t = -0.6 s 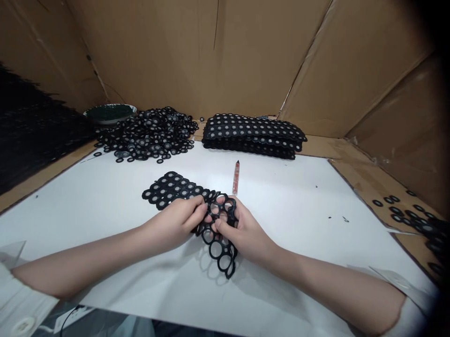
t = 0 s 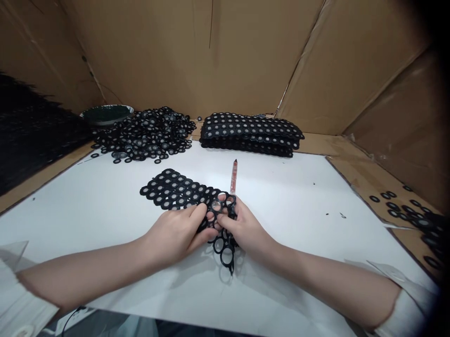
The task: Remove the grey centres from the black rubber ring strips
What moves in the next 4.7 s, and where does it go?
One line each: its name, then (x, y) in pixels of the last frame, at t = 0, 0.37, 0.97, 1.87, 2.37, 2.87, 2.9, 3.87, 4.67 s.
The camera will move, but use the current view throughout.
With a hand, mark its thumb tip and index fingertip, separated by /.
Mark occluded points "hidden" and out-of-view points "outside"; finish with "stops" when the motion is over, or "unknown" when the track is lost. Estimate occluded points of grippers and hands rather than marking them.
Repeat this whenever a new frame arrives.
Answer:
black rubber ring strip: (202, 206) (206, 210) (208, 207) (207, 209) (210, 207) (208, 205) (208, 205) (204, 217) (201, 223)
handful of small black rings with grey centres: hidden hidden hidden hidden hidden hidden hidden (179, 183) (177, 170)
left hand: (212, 226)/(200, 226) (193, 188)/(188, 204) (208, 214)/(199, 220) (198, 194)/(190, 210) (215, 229)/(201, 227) (203, 218)/(196, 221) (202, 217)/(196, 220) (192, 182)/(186, 192) (192, 177)/(194, 186)
right hand: (216, 216)/(219, 202) (217, 215)/(221, 202) (209, 221)/(214, 212) (213, 217)/(220, 217) (215, 215)/(221, 216) (212, 217)/(220, 216) (212, 217)/(220, 216) (210, 217)/(210, 222) (212, 225)/(211, 220)

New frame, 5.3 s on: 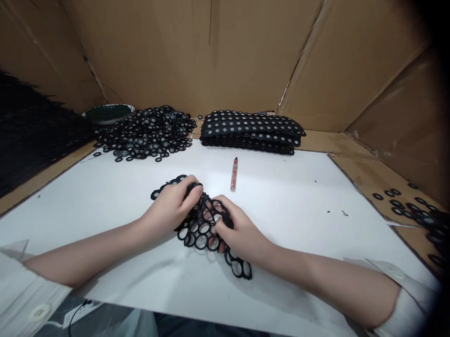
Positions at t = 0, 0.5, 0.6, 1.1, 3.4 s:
handful of small black rings with grey centres: (193, 189) (174, 165) (170, 160) (156, 142) hidden
left hand: (198, 182)/(198, 193) (187, 205)/(195, 198) (182, 205)/(192, 198) (161, 147)/(157, 142) unknown
right hand: (214, 221)/(211, 217) (217, 218)/(210, 206) (217, 207)/(218, 212) (223, 224)/(209, 215) unknown

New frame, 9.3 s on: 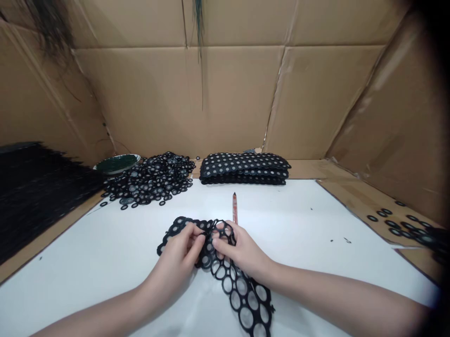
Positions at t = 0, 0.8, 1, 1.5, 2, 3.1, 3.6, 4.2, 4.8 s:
black rubber ring strip: (218, 257) (219, 257) (218, 255) (219, 255) (222, 256) (225, 260) (225, 261) (227, 258) (223, 271)
handful of small black rings with grey centres: hidden hidden (202, 238) (180, 222) hidden hidden hidden hidden hidden
left hand: (205, 235)/(202, 246) (211, 245)/(211, 246) (204, 235)/(205, 245) (187, 218)/(189, 232) (207, 245)/(216, 236) (211, 241)/(215, 247) (209, 234)/(216, 237) (200, 226)/(206, 225) (206, 234)/(216, 235)
right hand: (212, 239)/(217, 235) (213, 244)/(219, 233) (208, 258)/(217, 239) (210, 251)/(216, 239) (213, 240)/(222, 234) (215, 232)/(221, 240) (213, 243)/(220, 238) (212, 238)/(220, 245) (212, 238)/(212, 253)

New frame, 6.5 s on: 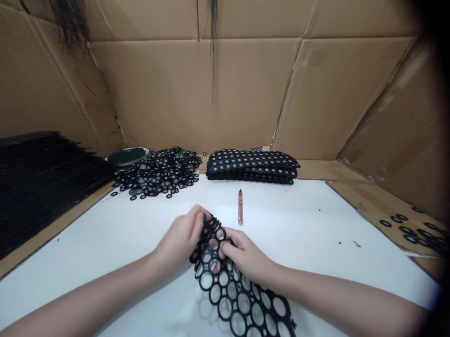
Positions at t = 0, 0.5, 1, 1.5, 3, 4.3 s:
black rubber ring strip: (226, 271) (233, 272) (234, 276) (235, 273) (235, 264) (237, 261)
left hand: (200, 210)/(206, 217) (203, 211)/(199, 226) (206, 222)/(215, 224) (210, 216)/(211, 227) (213, 231)/(214, 239) (218, 238)/(206, 246)
right hand: (220, 249)/(218, 252) (215, 239)/(218, 251) (216, 245)/(213, 247) (220, 243)/(221, 245) (217, 238)/(218, 234) (222, 231)/(223, 229)

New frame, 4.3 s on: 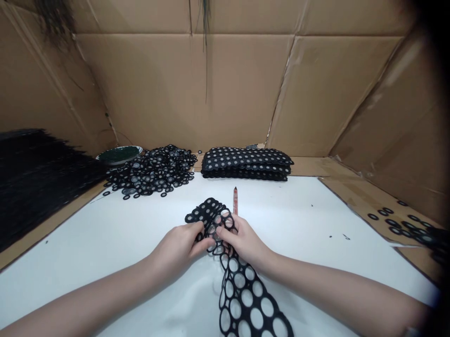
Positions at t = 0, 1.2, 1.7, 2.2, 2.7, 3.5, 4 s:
black rubber ring strip: (231, 257) (229, 260) (231, 257) (232, 256) (233, 260) (233, 271) (233, 275)
left hand: (212, 236)/(201, 244) (209, 228)/(209, 234) (182, 201)/(188, 203) (209, 234)/(207, 235) (193, 215)/(197, 222) (209, 226)/(208, 230) (212, 232)/(209, 238)
right hand: (216, 228)/(217, 226) (218, 239)/(216, 226) (220, 235)/(217, 227) (221, 229)/(217, 221) (218, 237)/(211, 222) (212, 230)/(206, 227) (211, 237)/(205, 235)

